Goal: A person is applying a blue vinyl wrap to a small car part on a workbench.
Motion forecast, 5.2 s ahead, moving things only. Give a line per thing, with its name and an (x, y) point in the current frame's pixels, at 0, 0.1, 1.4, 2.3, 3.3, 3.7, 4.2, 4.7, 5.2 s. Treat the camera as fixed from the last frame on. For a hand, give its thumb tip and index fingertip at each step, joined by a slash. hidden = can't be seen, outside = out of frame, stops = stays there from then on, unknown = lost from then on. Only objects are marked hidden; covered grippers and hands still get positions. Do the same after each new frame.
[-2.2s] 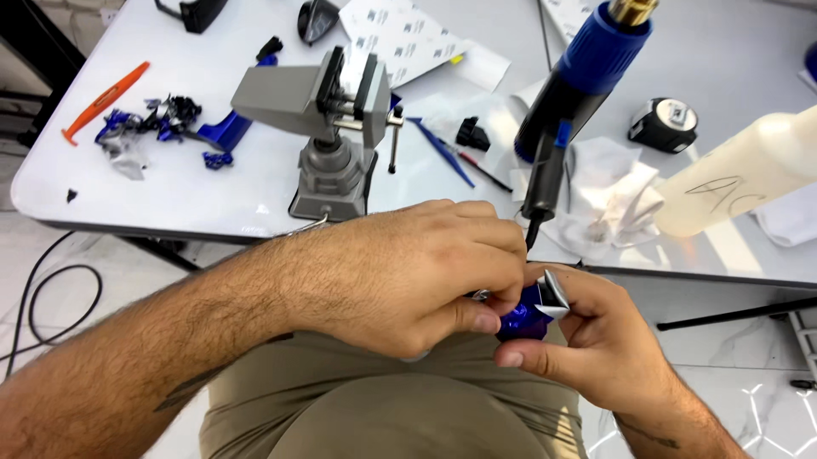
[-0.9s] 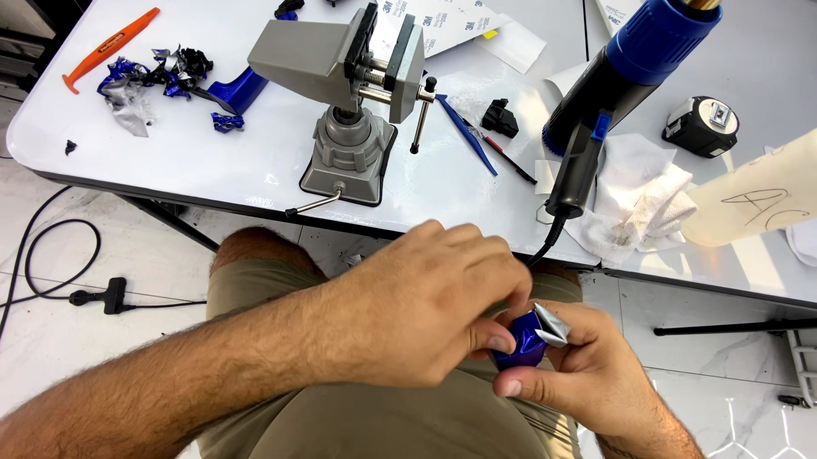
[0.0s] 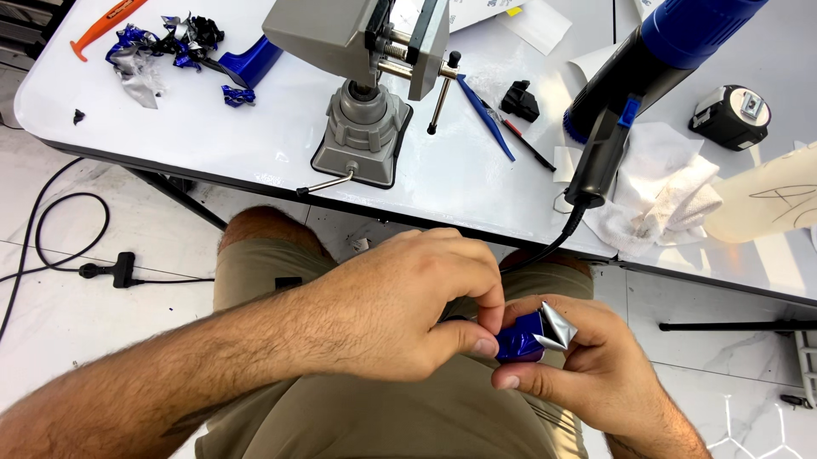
small car part wrapped in blue vinyl: (526, 337) (526, 335) (505, 346) (504, 357) (505, 347) (505, 342) (500, 350) (497, 350) (503, 341)
left hand: (494, 349)/(485, 336) (495, 345)/(484, 335) (478, 381)/(490, 323) (474, 354)/(473, 347) (484, 331)/(476, 327) (479, 315)/(517, 272) (479, 344)/(477, 344) (476, 332)/(476, 339) (462, 306)/(454, 288)
right hand: (493, 380)/(493, 336) (495, 380)/(495, 338) (505, 404)/(496, 351) (501, 409)/(479, 372) (505, 396)/(477, 357) (508, 390)/(493, 359) (507, 394)/(477, 362) (503, 399)/(472, 360) (515, 387)/(486, 362)

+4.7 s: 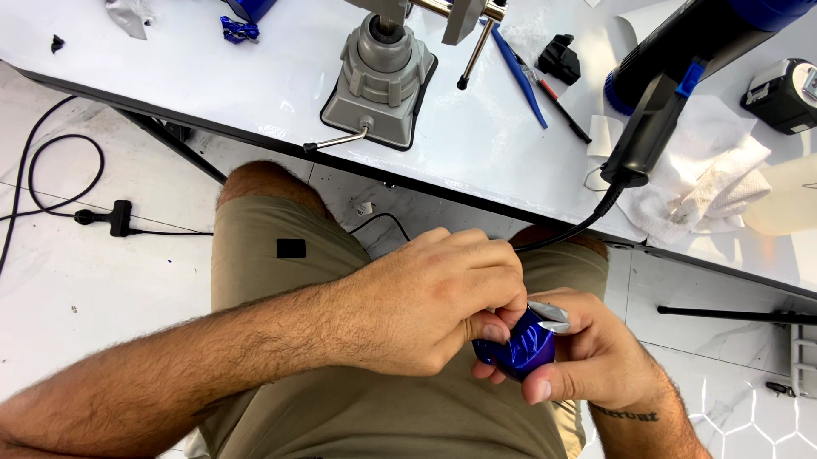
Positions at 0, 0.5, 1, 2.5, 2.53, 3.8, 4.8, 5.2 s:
small car part wrapped in blue vinyl: (522, 342) (533, 334) (545, 336) (519, 336) (519, 335) (475, 294) (475, 284) (472, 277)
left hand: (499, 319)/(500, 328) (497, 298)/(485, 274) (525, 348)/(515, 335) (488, 380)/(485, 280) (487, 374)/(485, 278) (475, 341)/(484, 265) (483, 330)/(480, 265) (488, 317)/(481, 263)
right hand: (527, 395)/(491, 348) (547, 389)/(508, 353) (539, 401)/(520, 370) (512, 392)/(502, 329) (510, 389)/(501, 328) (516, 318)/(515, 326) (506, 310)/(500, 307) (505, 298)/(503, 294)

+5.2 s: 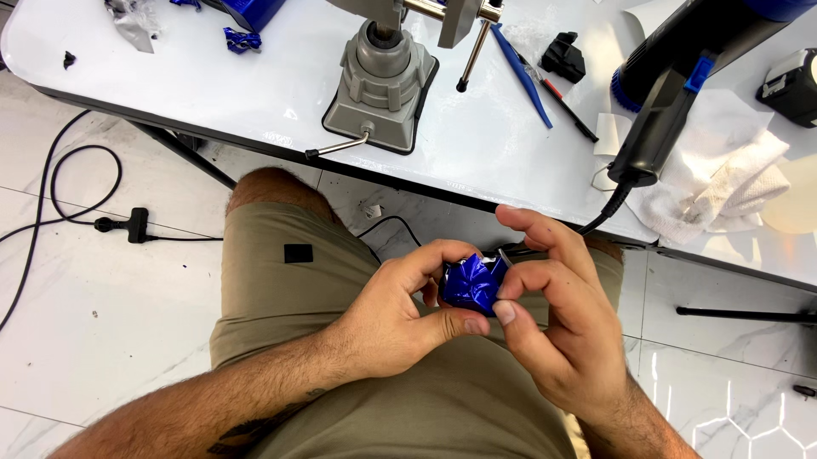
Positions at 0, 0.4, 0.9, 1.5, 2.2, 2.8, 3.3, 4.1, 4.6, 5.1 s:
small car part wrapped in blue vinyl: (471, 283) (468, 275) (479, 285) (490, 284) (480, 288) (482, 286) (480, 281) (495, 291) (491, 283) (495, 297)
left hand: (488, 323)/(482, 268) (485, 314)/(474, 258) (475, 332)/(489, 243) (477, 315)/(484, 274) (450, 289)/(450, 291) (470, 302)/(456, 298) (456, 274)/(453, 278) (474, 279)/(471, 282) (478, 304)/(492, 257) (493, 295)/(483, 268)
right hand: (504, 304)/(502, 300) (499, 294)/(497, 286) (485, 327)/(493, 239) (466, 321)/(484, 258) (453, 323)/(469, 287) (452, 312)/(466, 272) (454, 313)/(468, 255) (470, 321)/(482, 268) (469, 314)/(485, 266) (465, 317)/(476, 284)

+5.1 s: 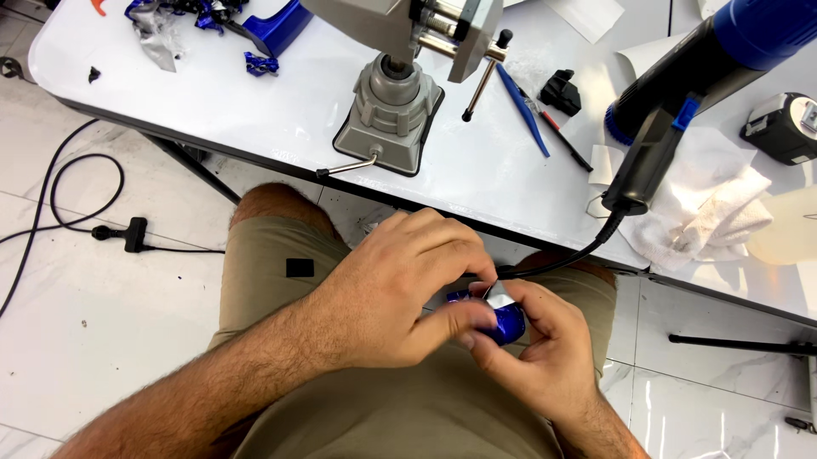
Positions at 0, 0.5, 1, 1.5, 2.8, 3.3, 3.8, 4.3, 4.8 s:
small car part wrapped in blue vinyl: (495, 315) (503, 309) (497, 310) (484, 301) (470, 299) (467, 296) (462, 292) stops
left hand: (495, 313)/(485, 286) (480, 286)/(476, 287) (487, 285)/(485, 291) (474, 258)/(475, 269) (463, 324)/(474, 287) (465, 315)/(478, 286) (465, 306)/(472, 275) (462, 304)/(465, 279) (461, 310)/(461, 282)
right hand: (465, 335)/(476, 303) (474, 311)/(499, 293) (470, 304)/(487, 282) (454, 314)/(476, 300) (516, 334)/(524, 253) (499, 309)/(501, 309) (486, 310)/(480, 295) (485, 304)/(479, 304) (506, 302)/(494, 281)

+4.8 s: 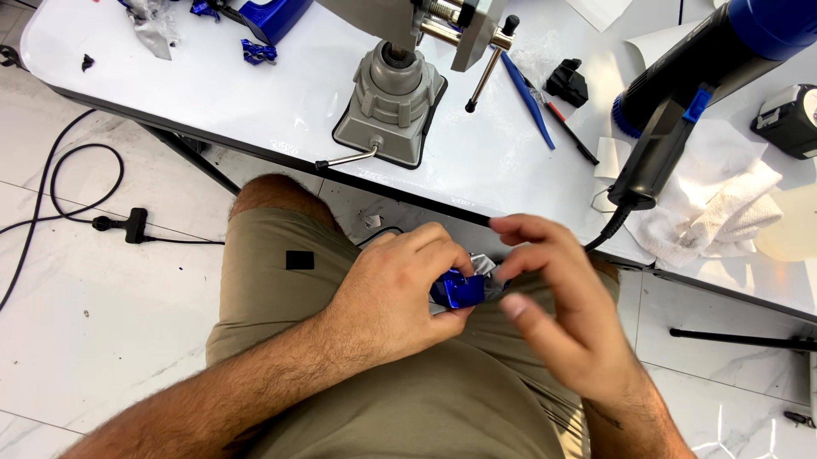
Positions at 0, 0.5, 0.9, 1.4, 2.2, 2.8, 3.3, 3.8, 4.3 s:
small car part wrapped in blue vinyl: (462, 287) (462, 291) (551, 220) outside outside (527, 284) (496, 290) (509, 301) (511, 321)
left hand: (463, 306)/(464, 277) (480, 317)/(461, 293) (532, 226)/(547, 222) unknown
right hand: (510, 299)/(498, 277) (500, 307)/(491, 308) (647, 272)/(650, 247) outside outside (570, 294)/(577, 295) (522, 287)/(540, 288) (604, 338)/(548, 283) (569, 330)/(553, 328)

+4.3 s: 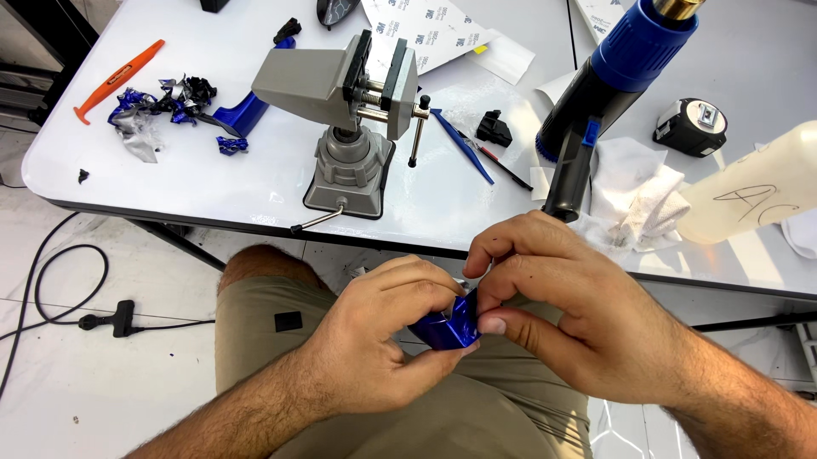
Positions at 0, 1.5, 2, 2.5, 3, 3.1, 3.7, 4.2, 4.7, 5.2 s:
small car part wrapped in blue vinyl: (449, 320) (457, 323) (454, 322) (453, 318) (451, 317) (451, 318) (457, 307) (460, 304) (456, 297) (452, 296)
left hand: (477, 341)/(457, 318) (462, 330)/(454, 324) (457, 328)/(456, 320) (456, 322)/(447, 312) (456, 321)/(447, 314) (455, 319)/(449, 318) (460, 310)/(453, 307) (463, 306)/(461, 309) (461, 299)/(453, 302) (465, 302)/(447, 303)
right hand: (487, 316)/(481, 319) (489, 353)/(487, 317) (484, 332)/(478, 323) (494, 296)/(463, 299) (472, 322)/(470, 314) (486, 324)/(479, 320) (496, 318)/(479, 310) (484, 316)/(488, 313) (475, 300)/(483, 300) (467, 305)/(475, 300)

